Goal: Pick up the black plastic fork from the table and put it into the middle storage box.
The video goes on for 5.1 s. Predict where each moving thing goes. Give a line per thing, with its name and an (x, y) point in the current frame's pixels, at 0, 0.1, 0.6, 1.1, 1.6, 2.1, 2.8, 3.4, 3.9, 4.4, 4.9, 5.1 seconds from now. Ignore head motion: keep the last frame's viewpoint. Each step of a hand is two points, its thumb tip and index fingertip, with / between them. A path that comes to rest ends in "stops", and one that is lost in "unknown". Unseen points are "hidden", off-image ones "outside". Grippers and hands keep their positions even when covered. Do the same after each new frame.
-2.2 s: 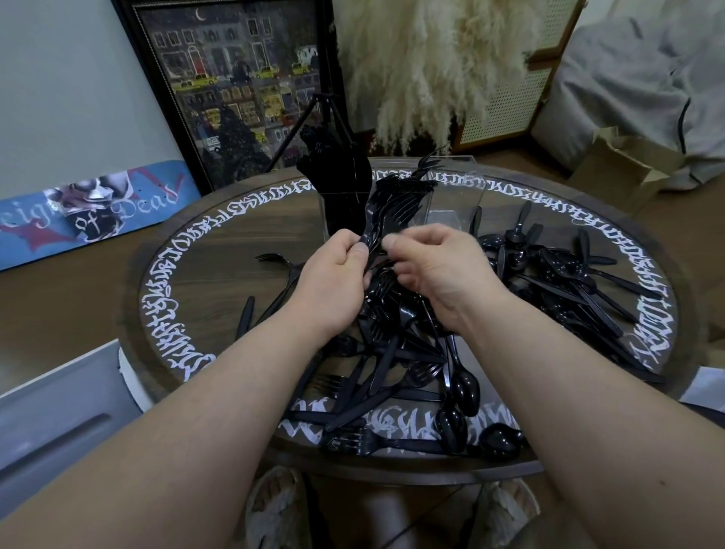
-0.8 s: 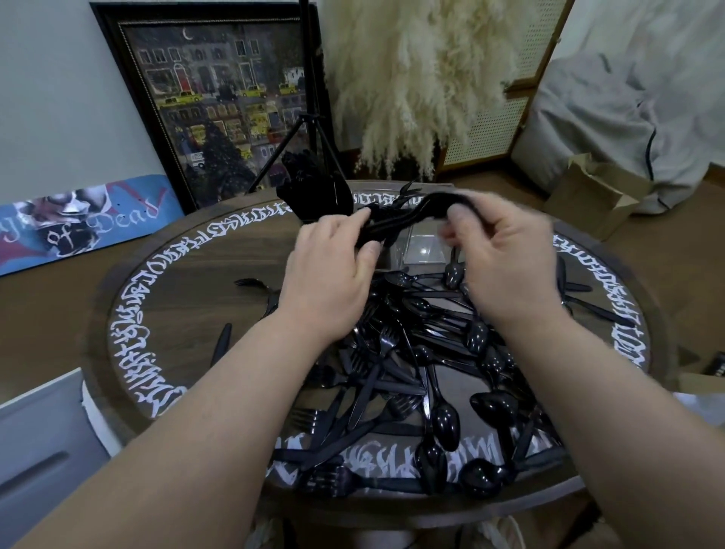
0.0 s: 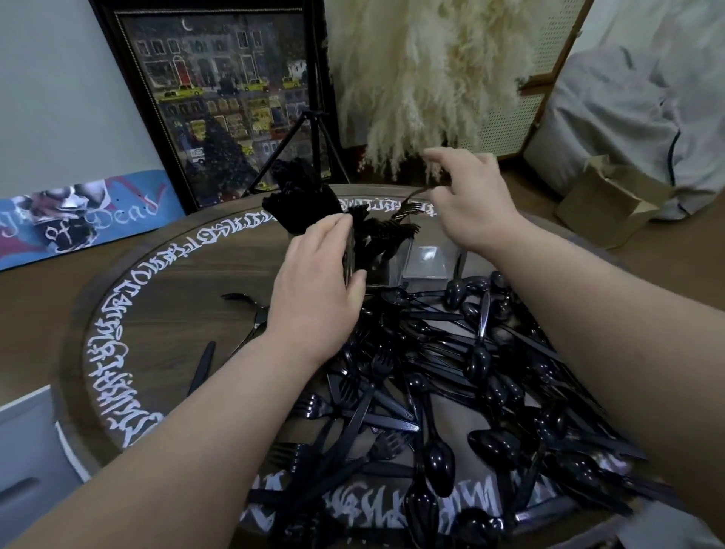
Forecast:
bunch of black plastic forks: hidden hidden hidden hidden (323, 398) (319, 365) (329, 349) (350, 322) (358, 305) (363, 310) (365, 308) (366, 315)
left hand: (360, 267)/(344, 207) (371, 268)/(353, 201) (386, 243)/(368, 191) (370, 261)/(374, 206) (312, 410)/(280, 367) (312, 374)/(292, 337) (284, 361)/(265, 368) (323, 317)/(322, 325) (346, 309)/(342, 320) (345, 319)/(343, 340) (347, 322)/(348, 347) (337, 311)/(342, 339)
right hand: (439, 184)/(424, 149) (442, 200)/(425, 164) (406, 225)/(398, 209) (399, 248)/(393, 200) (372, 361)/(387, 330) (321, 385)/(366, 336) (362, 342)/(367, 339) (357, 319)/(367, 333) (367, 295)/(369, 313) (389, 294)/(386, 302) (391, 292)/(408, 281) (396, 294)/(393, 289)

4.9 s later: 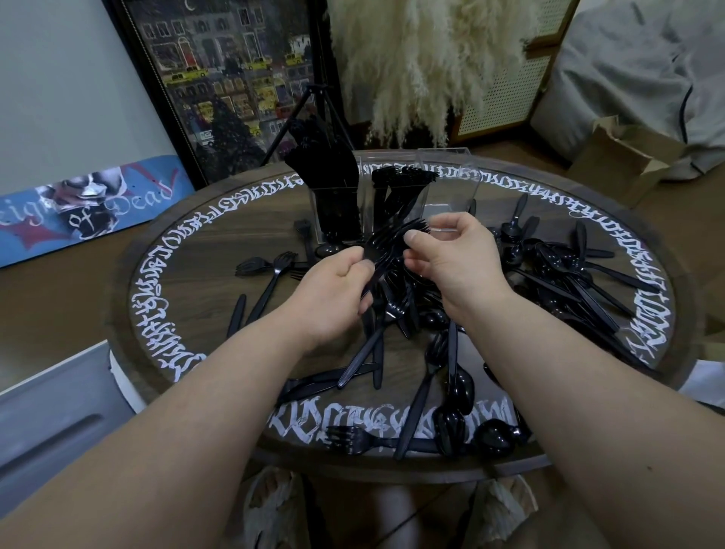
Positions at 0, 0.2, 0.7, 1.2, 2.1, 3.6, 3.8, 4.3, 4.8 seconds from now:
bunch of black plastic forks: (385, 247) (386, 254) (380, 248) (391, 238) (402, 170) hidden hidden hidden hidden
bunch of black plastic forks: hidden hidden hidden hidden hidden (358, 304) (353, 298) (317, 266) (334, 247)
left hand: (369, 260)/(371, 282) (359, 252)/(365, 276) (378, 260)/(375, 284) (380, 245)/(360, 274) (380, 227)/(370, 179) (363, 317)/(331, 294) (339, 308)/(324, 306) (321, 280)/(328, 287) (337, 264)/(341, 277)
right hand: (407, 234)/(424, 223) (413, 236)/(410, 230) (388, 238)/(393, 209) (420, 221)/(409, 200) (431, 148)/(420, 133) (401, 285)/(396, 279) (401, 284)/(395, 276) (380, 302)/(400, 299) (377, 268)/(399, 226)

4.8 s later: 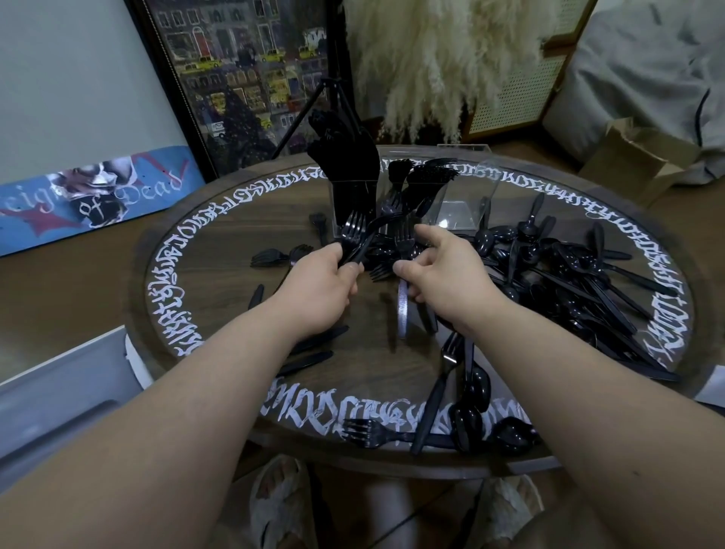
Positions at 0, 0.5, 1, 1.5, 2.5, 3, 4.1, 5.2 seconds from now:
bunch of black plastic forks: (353, 240) (376, 241) (389, 252) (398, 242) (408, 246) (410, 251) (401, 265) (414, 245)
left hand: (356, 257)/(359, 271) (379, 256)/(384, 264) (366, 249)/(368, 274) (390, 253)/(376, 289) (394, 245)/(370, 274) (393, 243)/(382, 280) (383, 246)/(369, 281) (400, 247)/(396, 286)
right hand: (397, 263)/(419, 221) (432, 239)/(428, 245) (428, 242)/(425, 208) (434, 231)/(436, 218) (430, 256)/(432, 270) (431, 240)/(415, 234) (421, 255)/(413, 263) (413, 243)/(435, 222)

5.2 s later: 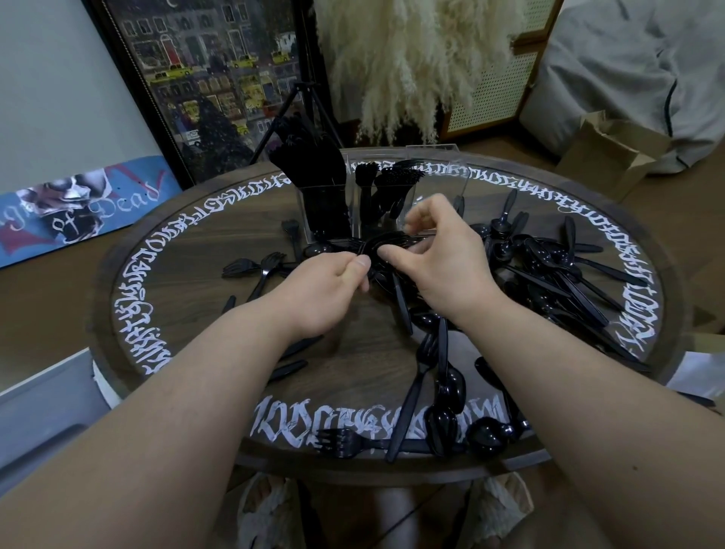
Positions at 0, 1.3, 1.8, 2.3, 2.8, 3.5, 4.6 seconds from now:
bunch of black plastic forks: (381, 249) (441, 110) hidden hidden hidden hidden hidden
black plastic fork: (262, 281) (262, 281) (262, 281) (262, 281) (262, 281) (236, 287) (260, 264)
left hand: (367, 252)/(365, 291) (364, 221)/(350, 174) (359, 224)/(357, 182) (308, 244)/(314, 220) (258, 324)/(230, 277) (229, 309)/(227, 306) (243, 288)/(244, 285)
right hand: (379, 247)/(401, 225) (482, 84)/(475, 64) (372, 180)/(375, 145) (411, 225)/(387, 205) (361, 274)/(343, 267) (271, 282)/(293, 257) (314, 296)/(331, 289)

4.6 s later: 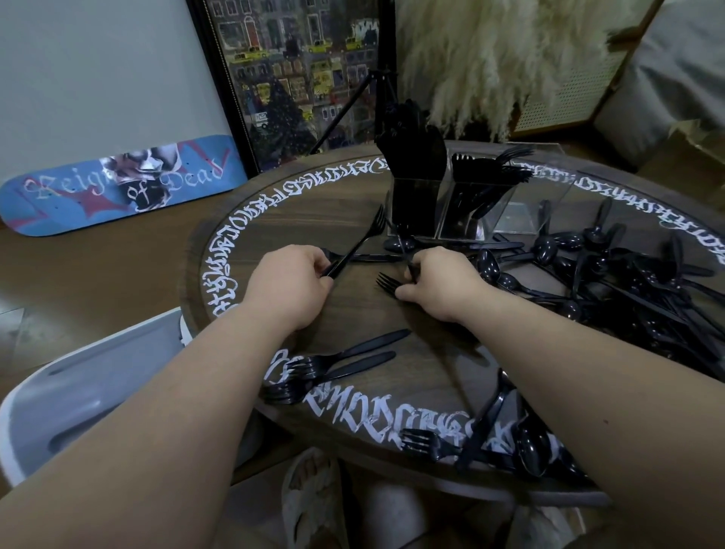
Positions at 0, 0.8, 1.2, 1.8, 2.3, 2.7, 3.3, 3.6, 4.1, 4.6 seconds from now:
black plastic fork: (353, 249) (435, 248) (486, 272) (504, 279) (485, 271) (474, 255) hidden hidden hidden hidden
bunch of black plastic forks: (406, 260) (501, 212) (554, 225) (570, 234) (564, 238) (563, 232) (558, 232) (553, 234) (540, 232) (509, 233)
left hand: (330, 272)/(330, 268) (403, 275)/(405, 269) (476, 294)/(477, 288) (513, 285)/(510, 281) (501, 296)/(476, 264) (460, 272)/(482, 248) (465, 254)/(459, 273) (465, 252)/(474, 263) (498, 236)/(495, 283) (469, 256)/(473, 275)
right hand: (395, 287)/(411, 282) (494, 234)/(493, 256) (526, 246)/(542, 268) (556, 266)/(555, 274) (547, 267)/(551, 262) (527, 243)/(542, 241) (546, 225)/(542, 239) (544, 230)/(544, 234) (530, 225)/(529, 233) (529, 226)/(541, 239)

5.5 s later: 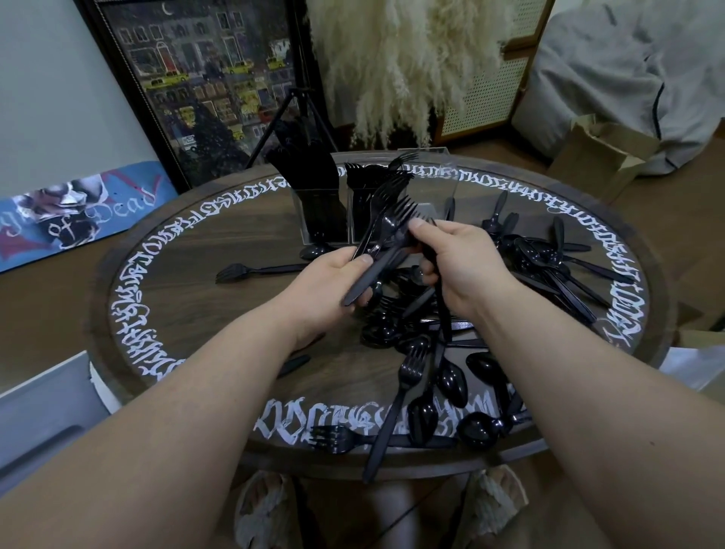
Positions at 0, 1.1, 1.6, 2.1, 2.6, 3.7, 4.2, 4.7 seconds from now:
bunch of black plastic forks: (385, 241) (388, 235) (392, 233) (374, 223) (393, 229) (394, 135) (383, 181) (383, 181)
left hand: (369, 253)/(376, 275) (372, 239)/(366, 295) (374, 243)/(379, 262) (351, 237)/(357, 266) (378, 251)/(375, 279) (361, 218)/(345, 173) (361, 220)/(347, 176) (359, 223)/(351, 178)
right hand: (407, 223)/(404, 237) (406, 213)/(432, 207) (412, 201)/(418, 190) (409, 210)/(404, 209) (412, 213)/(426, 197) (430, 109)/(419, 95) (423, 171)/(402, 140) (419, 173)/(396, 139)

